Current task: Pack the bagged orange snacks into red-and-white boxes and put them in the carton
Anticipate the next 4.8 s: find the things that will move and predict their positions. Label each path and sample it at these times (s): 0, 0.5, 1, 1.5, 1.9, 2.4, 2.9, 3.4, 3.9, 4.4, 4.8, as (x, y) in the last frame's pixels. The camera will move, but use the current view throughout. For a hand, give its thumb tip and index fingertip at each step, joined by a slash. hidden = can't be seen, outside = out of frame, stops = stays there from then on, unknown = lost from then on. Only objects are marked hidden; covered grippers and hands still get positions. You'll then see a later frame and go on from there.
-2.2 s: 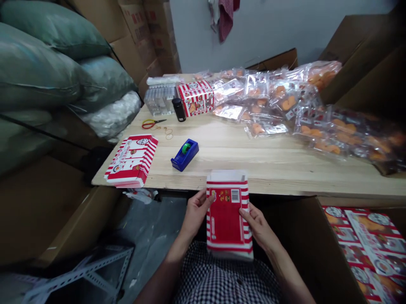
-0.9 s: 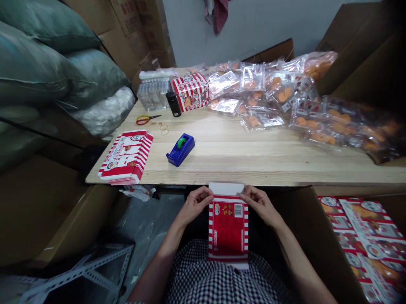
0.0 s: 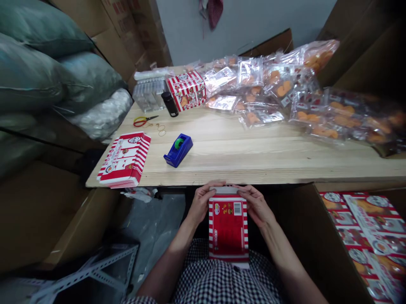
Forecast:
red-and-white striped box: (228, 225) (230, 227) (231, 227) (230, 225) (231, 229) (231, 226) (235, 227) (237, 219) (239, 179) (235, 176) (246, 183)
left hand: (217, 191)/(223, 186) (219, 197)/(227, 197) (222, 193)/(226, 191) (221, 193)/(226, 194) (224, 207)/(231, 195) (220, 198)/(226, 192) (173, 153)/(172, 157) (166, 162)/(168, 165) (201, 178)/(200, 165) (230, 176)/(212, 155) (232, 181)/(223, 161)
right hand: (241, 192)/(243, 192) (245, 197)/(249, 202) (241, 195)/(233, 192) (239, 195)/(231, 193) (245, 199)/(235, 197) (239, 202)/(232, 197) (246, 202)/(240, 195) (253, 194)/(250, 187) (252, 186)/(249, 178) (242, 190)/(235, 178) (274, 172)/(270, 160)

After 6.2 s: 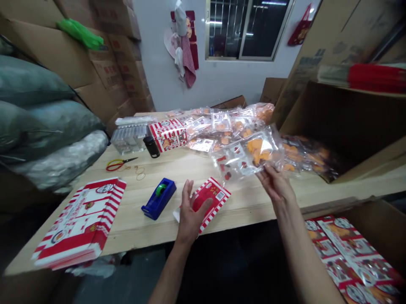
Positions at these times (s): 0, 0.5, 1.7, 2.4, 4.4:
red-and-white striped box: (206, 203) (203, 207) (210, 223) (207, 251) outside
clear bag of orange snacks: (247, 155) (121, 240) (170, 245) (182, 255) (216, 271)
left hand: (206, 198)/(190, 180) (123, 251)/(118, 241) (178, 238)/(177, 229) (192, 254)/(198, 238) (203, 265)/(209, 246)
right hand: (263, 164)/(266, 164) (208, 228)/(194, 190) (205, 247)/(188, 211) (198, 265)/(206, 215) (234, 259)/(228, 247)

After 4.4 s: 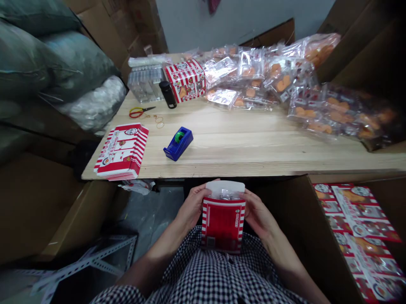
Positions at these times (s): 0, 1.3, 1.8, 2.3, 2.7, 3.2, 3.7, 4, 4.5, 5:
left hand: (214, 192)/(219, 182) (219, 198)/(226, 191) (219, 190)/(225, 184) (219, 190)/(224, 187) (221, 189)/(225, 188) (217, 205)/(228, 192) (216, 200)/(226, 195) (170, 152)/(170, 147) (168, 144)/(168, 149) (168, 159)/(168, 161)
right hand: (240, 193)/(236, 185) (236, 198)/(229, 194) (233, 190)/(227, 185) (234, 188)/(228, 186) (232, 190)/(228, 188) (239, 204)/(231, 195) (232, 202)/(226, 196) (234, 196)/(228, 193) (236, 200)/(229, 196) (234, 197)/(228, 194)

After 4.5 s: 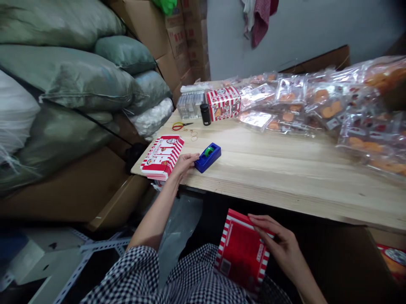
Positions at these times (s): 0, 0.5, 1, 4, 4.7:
red-and-white striped box: (244, 251) (244, 247) (257, 215) hidden hidden
red-and-white striped box: (162, 155) (162, 155) (162, 155) (162, 154) (196, 147)
left hand: (200, 157)/(198, 161) (196, 170)/(196, 172) (254, 216)/(240, 191) (171, 157)/(165, 159) (175, 149)/(177, 143)
right hand: (259, 229)/(251, 222) (257, 225)/(250, 220) (264, 228)/(259, 215) (249, 185)/(250, 179) (218, 149)/(223, 140)

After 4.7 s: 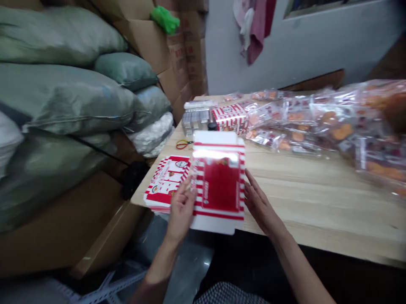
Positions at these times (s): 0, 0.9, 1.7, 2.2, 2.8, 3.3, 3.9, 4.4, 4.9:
red-and-white striped box: (218, 182) (304, 252) (317, 276) (314, 274) (322, 264) (310, 277) (305, 283) (308, 284) (312, 302)
left hand: (197, 188)/(194, 175) (290, 254)/(289, 246) (290, 236)/(280, 217) (277, 228)/(270, 211) (289, 224)/(276, 204) (282, 222)/(280, 224) (273, 225)/(267, 224) (279, 228)/(280, 217) (279, 239)/(282, 240)
right hand: (248, 187)/(246, 171) (313, 240)/(297, 228) (326, 256)/(312, 235) (336, 266)/(340, 239) (331, 241)/(340, 220) (323, 236)/(307, 225) (317, 239)/(306, 233) (314, 235)/(303, 225) (325, 258)/(315, 254)

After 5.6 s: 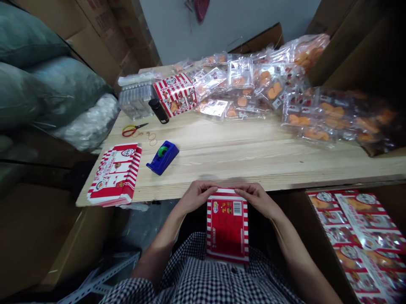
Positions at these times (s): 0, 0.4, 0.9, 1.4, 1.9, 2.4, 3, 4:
red-and-white striped box: (228, 225) (228, 230) (227, 235) (226, 234) (224, 230) (228, 227) (219, 181) (221, 193)
left hand: (218, 189)/(224, 189) (219, 194)/(225, 196) (216, 210)/(224, 196) (202, 198)/(206, 186) (154, 163)/(152, 166) (149, 170)/(150, 173) (186, 174)/(183, 161) (214, 179)/(214, 166)
right hand: (236, 191)/(228, 189) (237, 195)/(228, 193) (241, 205)/(231, 196) (231, 201)/(226, 197) (232, 199)/(227, 192) (240, 191)/(238, 185) (232, 184)/(225, 176) (243, 172)/(236, 161)

